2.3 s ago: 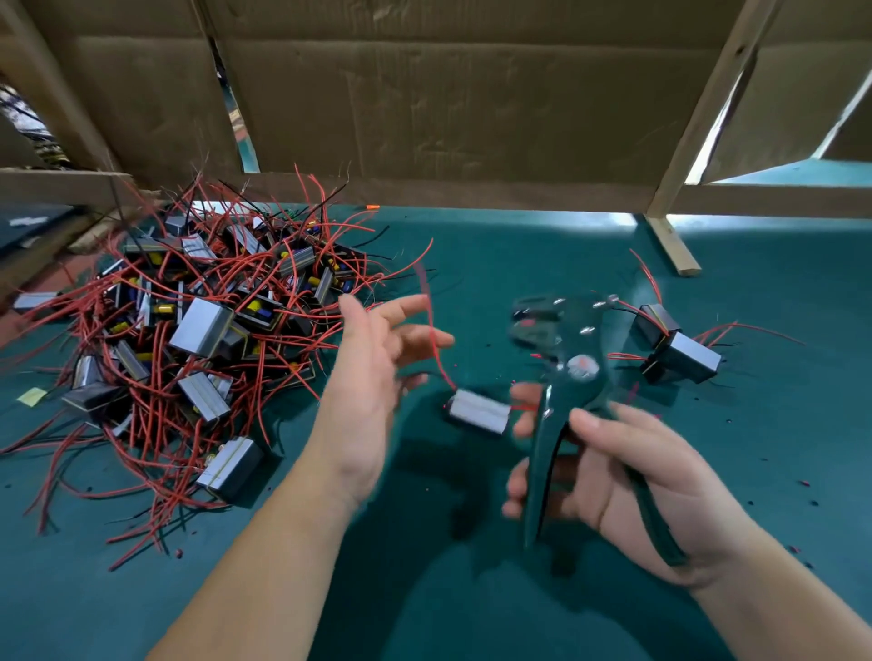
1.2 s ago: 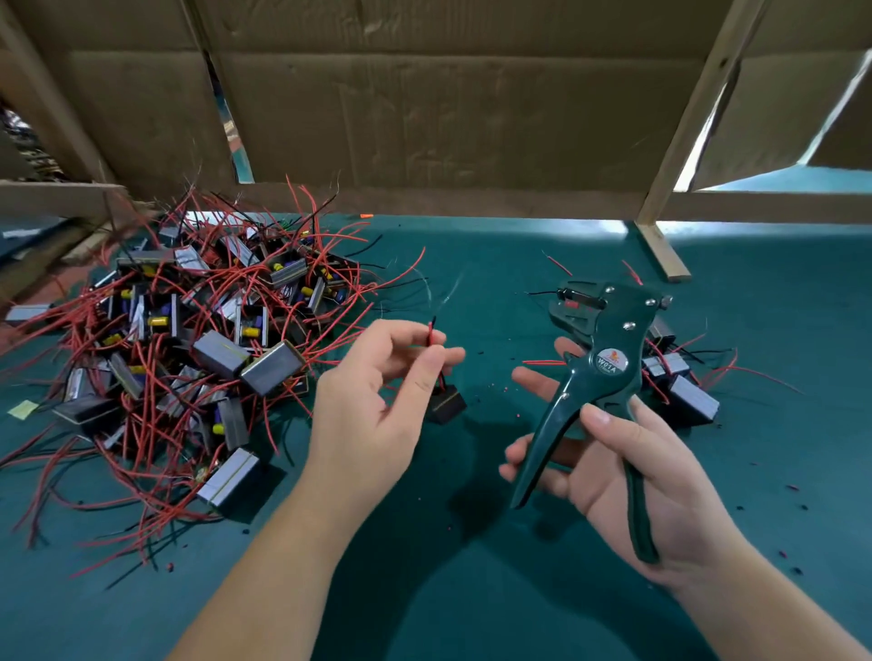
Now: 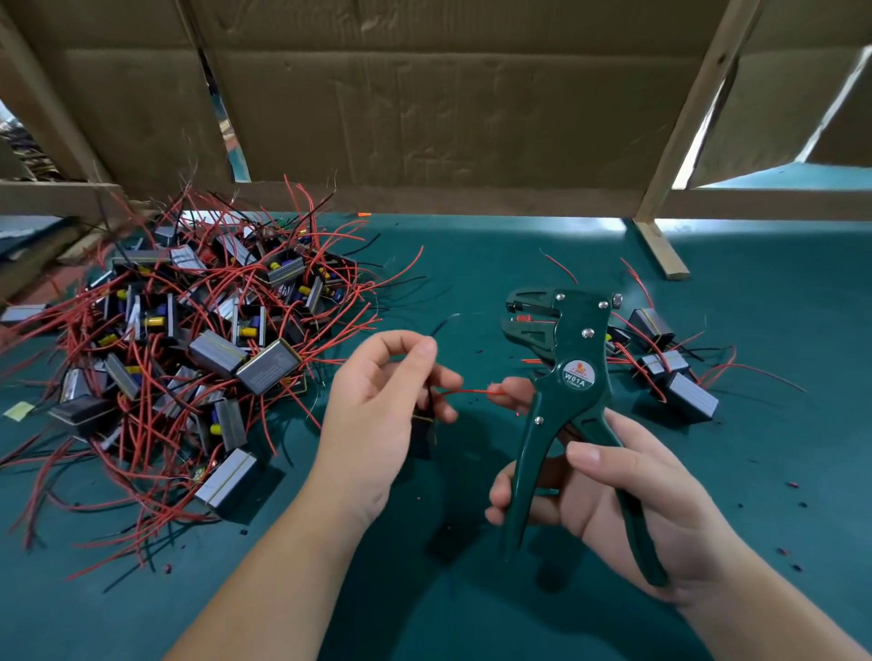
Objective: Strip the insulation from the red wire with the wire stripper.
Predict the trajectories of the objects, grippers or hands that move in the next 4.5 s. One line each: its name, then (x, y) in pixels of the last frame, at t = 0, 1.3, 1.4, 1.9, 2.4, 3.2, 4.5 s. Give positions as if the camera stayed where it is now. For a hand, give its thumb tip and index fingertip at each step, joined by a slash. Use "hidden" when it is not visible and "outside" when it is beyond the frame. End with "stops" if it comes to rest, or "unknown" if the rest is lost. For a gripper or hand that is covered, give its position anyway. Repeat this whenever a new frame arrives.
green wire stripper: (572, 383) (547, 411) (546, 412) (553, 416) (577, 387) (541, 419) (566, 393)
gray wired module: (422, 433) hidden hidden hidden hidden hidden (423, 409)
left hand: (429, 342)/(434, 355) (444, 353)/(455, 353) (447, 354)/(457, 353) (452, 380)/(451, 333) (451, 366)/(461, 366) (445, 359)/(455, 361) (464, 415)/(436, 377)
right hand: (558, 464)/(498, 395) (530, 460)/(477, 434) (533, 459)/(479, 437) (529, 442)/(497, 466) (547, 440)/(513, 408) (527, 488)/(479, 475) (538, 457)/(488, 415)

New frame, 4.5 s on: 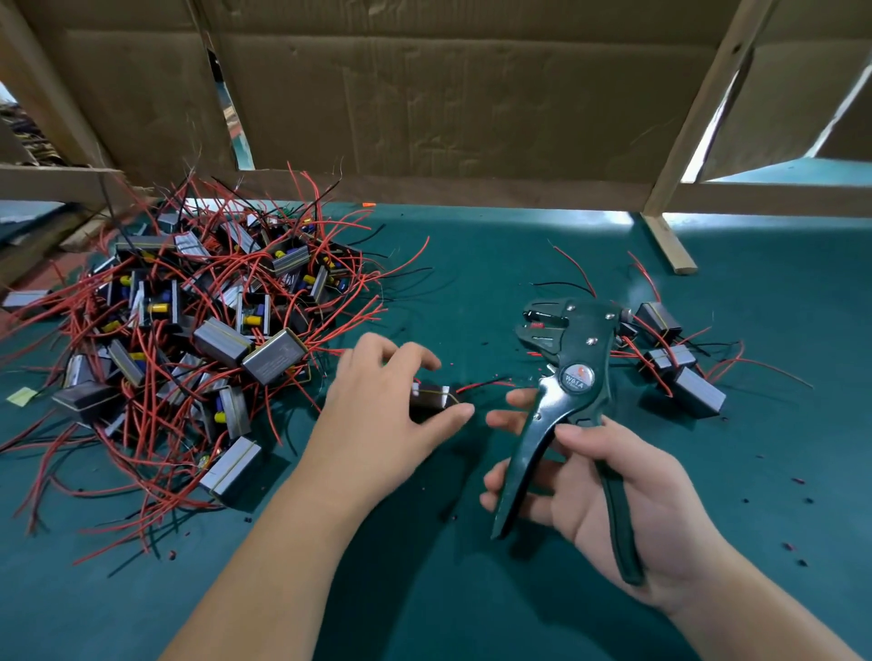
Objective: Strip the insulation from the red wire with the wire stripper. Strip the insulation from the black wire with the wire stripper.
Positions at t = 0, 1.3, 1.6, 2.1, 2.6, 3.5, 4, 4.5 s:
green wire stripper: (575, 384) (748, 328) (710, 350) (591, 374) (709, 347) (656, 341) (542, 403) (550, 411)
gray wired module: (274, 357) (380, 362) (379, 361) (406, 394) (407, 404) (405, 415) (396, 415) (408, 422)
left hand: (469, 406)/(441, 368) (397, 302)/(373, 266) (340, 298)/(371, 289) (418, 325)/(432, 331) (424, 329)/(440, 339) (423, 328)/(446, 343) (436, 330)/(435, 326) (447, 331)/(446, 332)
right hand: (546, 448)/(495, 407) (670, 367)/(670, 294) (637, 413)/(618, 317) (566, 448)/(528, 396) (694, 412)/(618, 328) (617, 376)/(619, 367) (542, 506)/(478, 452) (515, 502)/(479, 452)

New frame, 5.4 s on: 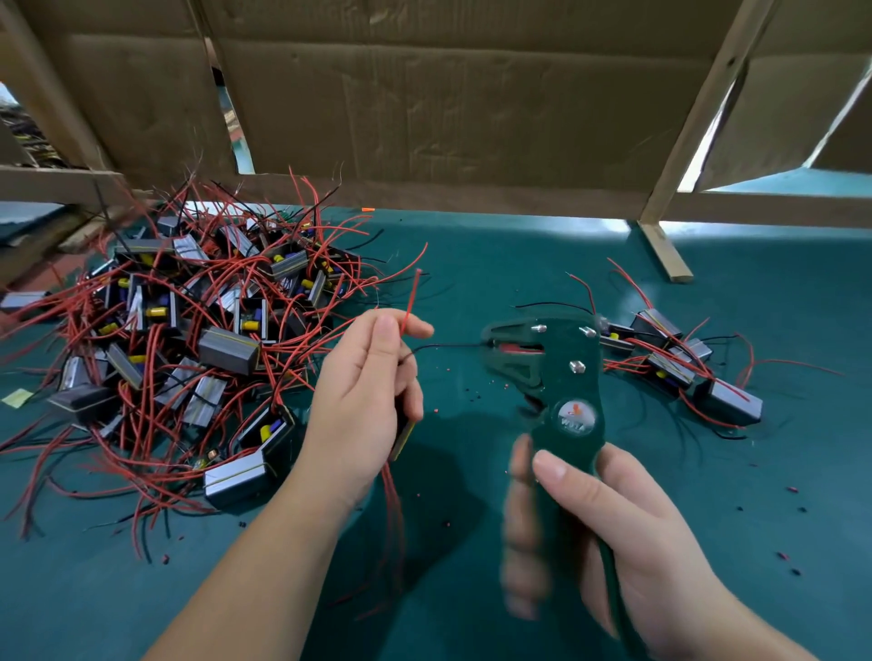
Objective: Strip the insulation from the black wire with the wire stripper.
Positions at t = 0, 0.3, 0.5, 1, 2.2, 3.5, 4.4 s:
green wire stripper: (572, 423) (585, 388) (570, 391) (551, 414) (552, 416) (528, 414) (660, 350)
gray wired module: (402, 436) hidden hidden hidden hidden (423, 421) hidden
left hand: (383, 310)/(429, 331) (401, 324)/(430, 347) (439, 346)/(452, 366) (448, 340)/(445, 338) (447, 353)/(447, 353) (371, 318)/(415, 311) (291, 359)/(261, 252)
right hand: (525, 479)/(509, 466) (553, 430)/(511, 413) (560, 443)/(500, 417) (531, 487)/(487, 458) (547, 490)/(491, 463) (528, 507)/(455, 450) (597, 396)/(613, 385)

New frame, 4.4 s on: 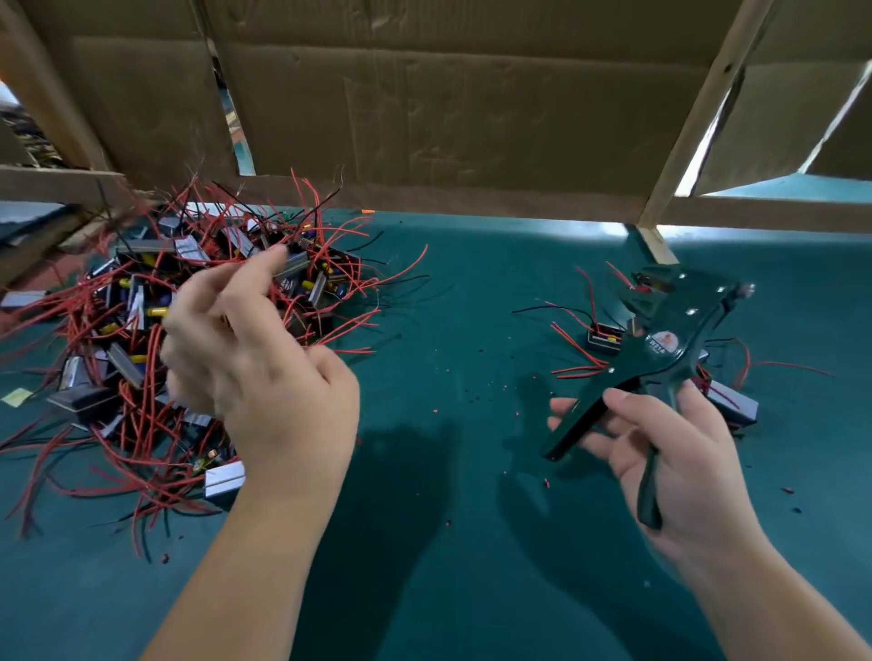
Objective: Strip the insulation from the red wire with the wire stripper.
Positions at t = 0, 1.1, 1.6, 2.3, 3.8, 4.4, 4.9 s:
green wire stripper: (658, 352) (620, 361) (622, 365) (534, 412) (573, 404) (539, 423) (550, 424)
gray wired module: hidden (429, 426) (420, 418) (409, 405) (411, 418) (405, 405) (400, 393)
left hand: (293, 359)/(264, 253) (441, 395)/(468, 354) (468, 378)/(469, 388) (435, 336)/(445, 336) (426, 345)/(430, 300) (455, 364)/(454, 367) (456, 364)/(460, 355)
right hand: (596, 398)/(612, 386) (592, 414)/(557, 353) (596, 420)/(556, 353) (525, 485)/(461, 436) (517, 455)/(523, 452) (522, 488)/(481, 463) (527, 462)/(499, 474)

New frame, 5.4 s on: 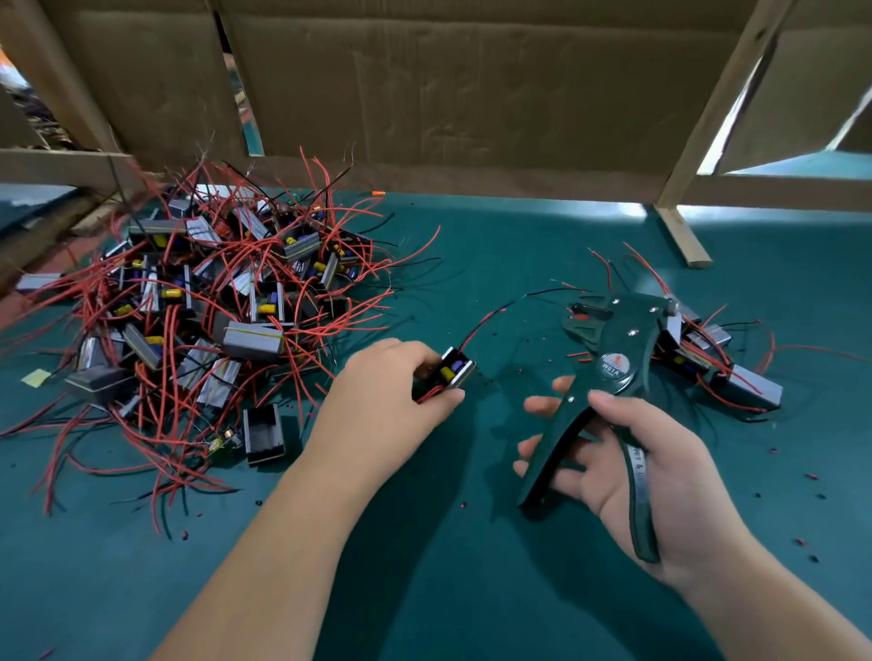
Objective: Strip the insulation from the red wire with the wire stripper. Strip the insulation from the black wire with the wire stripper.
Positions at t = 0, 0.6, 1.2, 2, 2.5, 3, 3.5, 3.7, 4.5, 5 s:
green wire stripper: (609, 375) (671, 341) (699, 346) (676, 345) (597, 370) (591, 372) (588, 369) (662, 340) (653, 340) (591, 369)
gray wired module: hidden hidden hidden (470, 382) (464, 383) (469, 338) (500, 368) (550, 337) (549, 353) (515, 432)
silver-sided wired module: hidden hidden hidden (409, 331) (357, 320) stops
left hand: (462, 384)/(447, 363) (365, 341)/(366, 293) (303, 352)/(342, 308) (380, 345)/(407, 285) (440, 373)/(433, 335) (430, 329)/(412, 361) (461, 366)/(434, 378) (392, 369)/(406, 352) (503, 399)/(506, 345) (540, 363)/(557, 356)
right hand: (593, 407)/(540, 384) (613, 376)/(631, 366) (650, 367)/(663, 360) (642, 378)/(637, 360) (591, 427)/(540, 376) (587, 424)/(530, 383) (576, 432)/(526, 371) (643, 387)/(587, 329) (703, 379)/(579, 335) (629, 424)/(530, 377)

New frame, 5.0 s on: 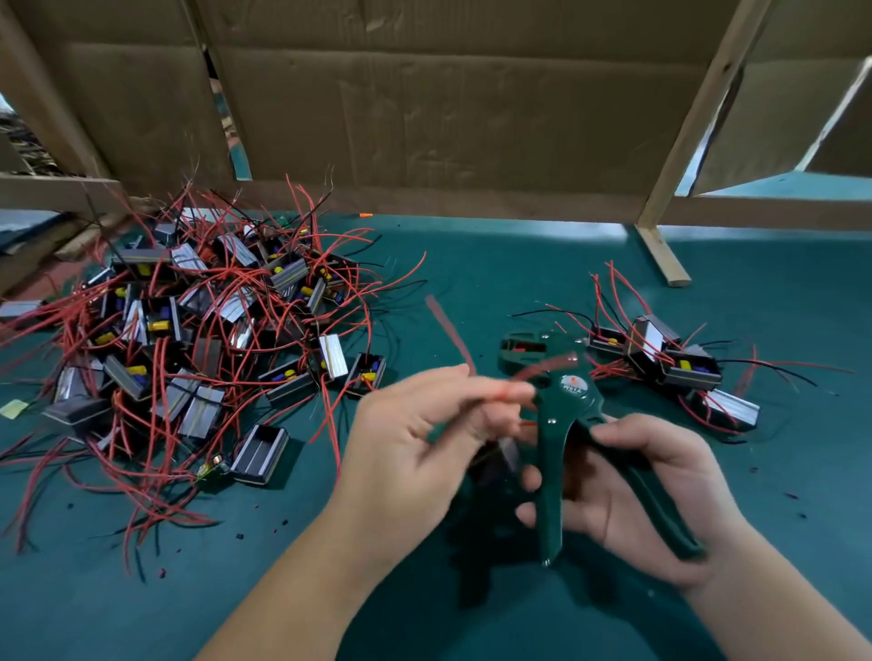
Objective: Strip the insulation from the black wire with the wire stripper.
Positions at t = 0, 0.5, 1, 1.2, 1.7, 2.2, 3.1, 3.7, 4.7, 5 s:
green wire stripper: (568, 395) (638, 371) (580, 421) (581, 428) (567, 431) (579, 433) (590, 403) (572, 418) (569, 430) (569, 430)
gray wired module: (493, 461) (416, 468) (409, 458) (413, 455) (416, 458) (424, 462) (418, 476) (399, 476) hidden hidden
left hand: (516, 392)/(533, 384) (452, 358)/(473, 359) (452, 359)/(458, 344) (460, 356)/(462, 344) (443, 343)/(450, 347) (448, 354)/(467, 348) (430, 338)/(471, 352) (456, 364)/(473, 342) (453, 359)/(469, 352) (449, 359)/(466, 354)
right hand: (604, 452)/(510, 403) (643, 427)/(560, 351) (563, 500)/(506, 462) (562, 505)/(511, 472) (559, 508)/(495, 465) (555, 510)/(509, 474) (571, 453)/(526, 446) (517, 468)/(504, 508) (553, 504)/(498, 476) (548, 502)/(500, 478)

